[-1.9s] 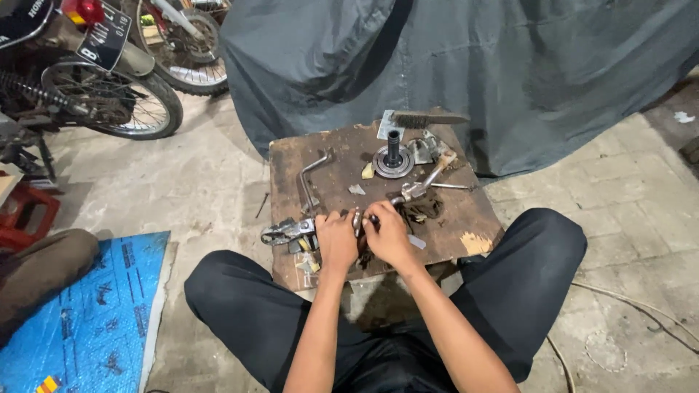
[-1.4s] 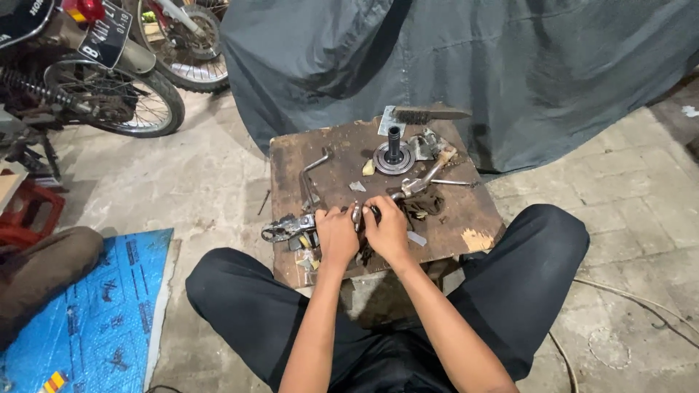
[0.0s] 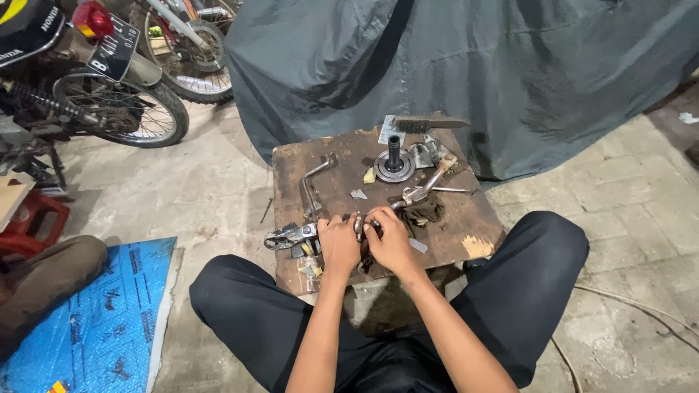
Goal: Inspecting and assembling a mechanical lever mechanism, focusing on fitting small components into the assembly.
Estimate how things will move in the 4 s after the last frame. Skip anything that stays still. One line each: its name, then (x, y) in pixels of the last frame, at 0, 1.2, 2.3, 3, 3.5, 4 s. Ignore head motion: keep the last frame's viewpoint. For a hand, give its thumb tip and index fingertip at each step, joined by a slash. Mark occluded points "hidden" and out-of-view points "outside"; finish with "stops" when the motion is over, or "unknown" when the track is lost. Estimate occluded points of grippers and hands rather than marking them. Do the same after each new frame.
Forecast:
left hand: (351, 236)/(354, 213) (364, 224)/(360, 219) (359, 240)/(356, 217) (352, 229)/(361, 215) stops
right hand: (366, 225)/(366, 226) (372, 227)/(371, 221) (371, 228)/(365, 223) (365, 240)/(361, 238) (365, 232)/(362, 230) (365, 232)/(362, 230)

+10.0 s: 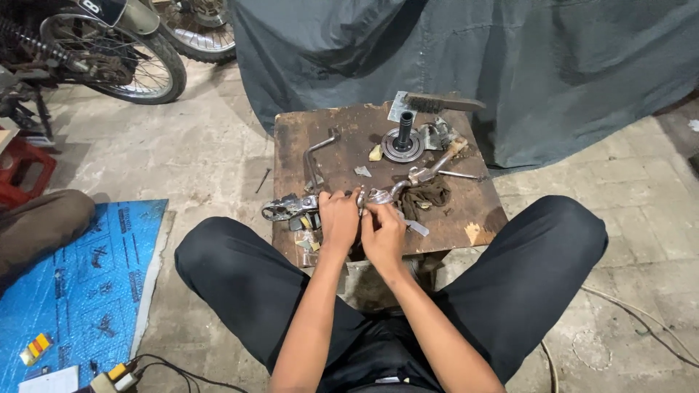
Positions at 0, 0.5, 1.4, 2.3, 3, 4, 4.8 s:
metal footpeg and lever assembly: (362, 199) (365, 197) (362, 200) (361, 228) (363, 195) (364, 204) (364, 204)
left hand: (351, 203)/(360, 189) (358, 202)/(364, 187) (365, 212)/(356, 210) (364, 239)/(357, 226) (365, 214)/(362, 192) (368, 220)/(362, 199) (361, 222)/(362, 201)
right hand: (366, 212)/(364, 210) (372, 203)/(370, 202) (373, 196)/(370, 196) (372, 224)/(369, 219) (370, 188)/(370, 187) (379, 198)/(376, 198) (371, 197)/(370, 197)

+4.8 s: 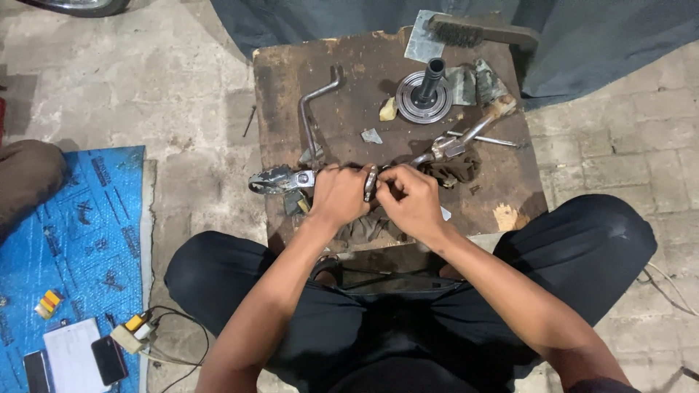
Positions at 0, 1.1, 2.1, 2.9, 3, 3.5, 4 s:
left hand: (368, 198)/(368, 168) (368, 182)/(374, 169) (367, 185)/(372, 160) (361, 177)/(373, 158) (362, 177)/(373, 158) (369, 183)/(374, 160) (370, 183)/(373, 157)

